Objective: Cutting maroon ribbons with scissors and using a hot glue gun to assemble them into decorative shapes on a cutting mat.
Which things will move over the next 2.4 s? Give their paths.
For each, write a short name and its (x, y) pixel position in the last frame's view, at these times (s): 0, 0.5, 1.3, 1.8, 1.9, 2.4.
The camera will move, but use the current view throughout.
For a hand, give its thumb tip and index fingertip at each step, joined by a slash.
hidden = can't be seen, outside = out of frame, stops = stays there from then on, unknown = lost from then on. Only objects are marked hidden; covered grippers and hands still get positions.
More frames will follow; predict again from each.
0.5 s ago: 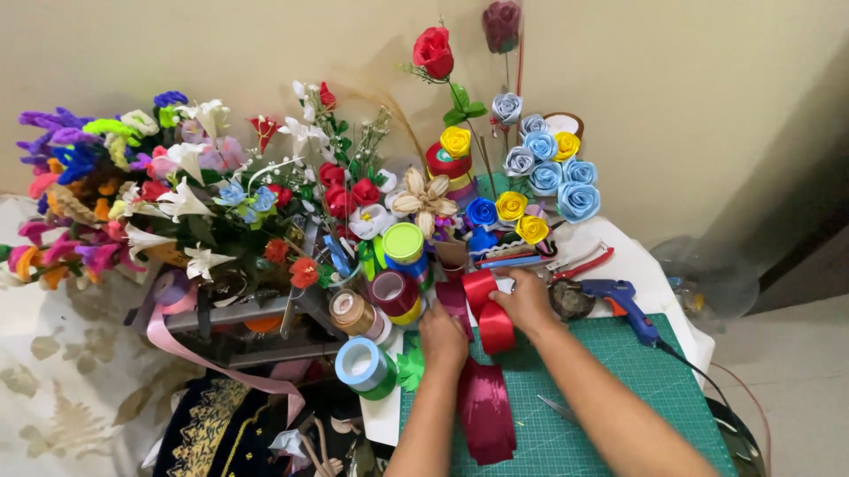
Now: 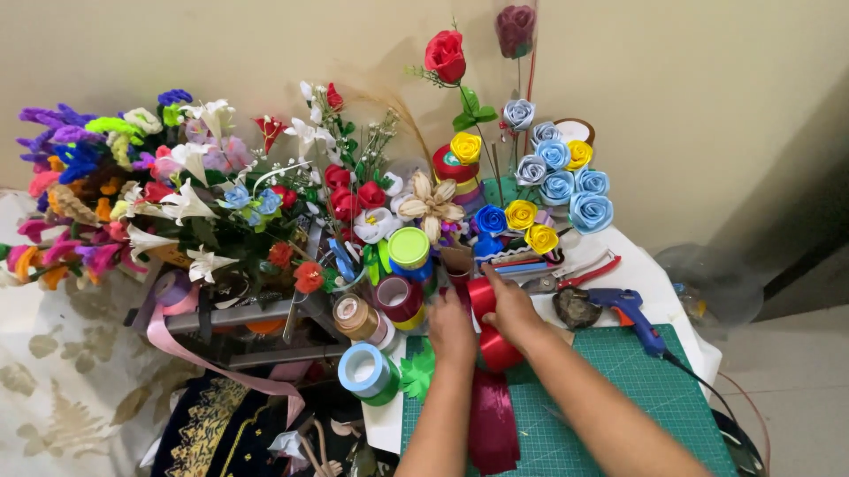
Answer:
red satin ribbon roll: (484, 307) (483, 309) (484, 285) (476, 296) stops
left hand: (458, 309)/(451, 292) (453, 280)/(460, 279) (442, 284)/(449, 288) (467, 294)/(457, 287) (477, 304)/(458, 296) (484, 310)/(472, 309)
right hand: (484, 317)/(486, 265) (502, 314)/(480, 277) (487, 302)/(489, 255) (484, 319)/(470, 276) (485, 319)/(469, 271) (516, 280)/(506, 270)

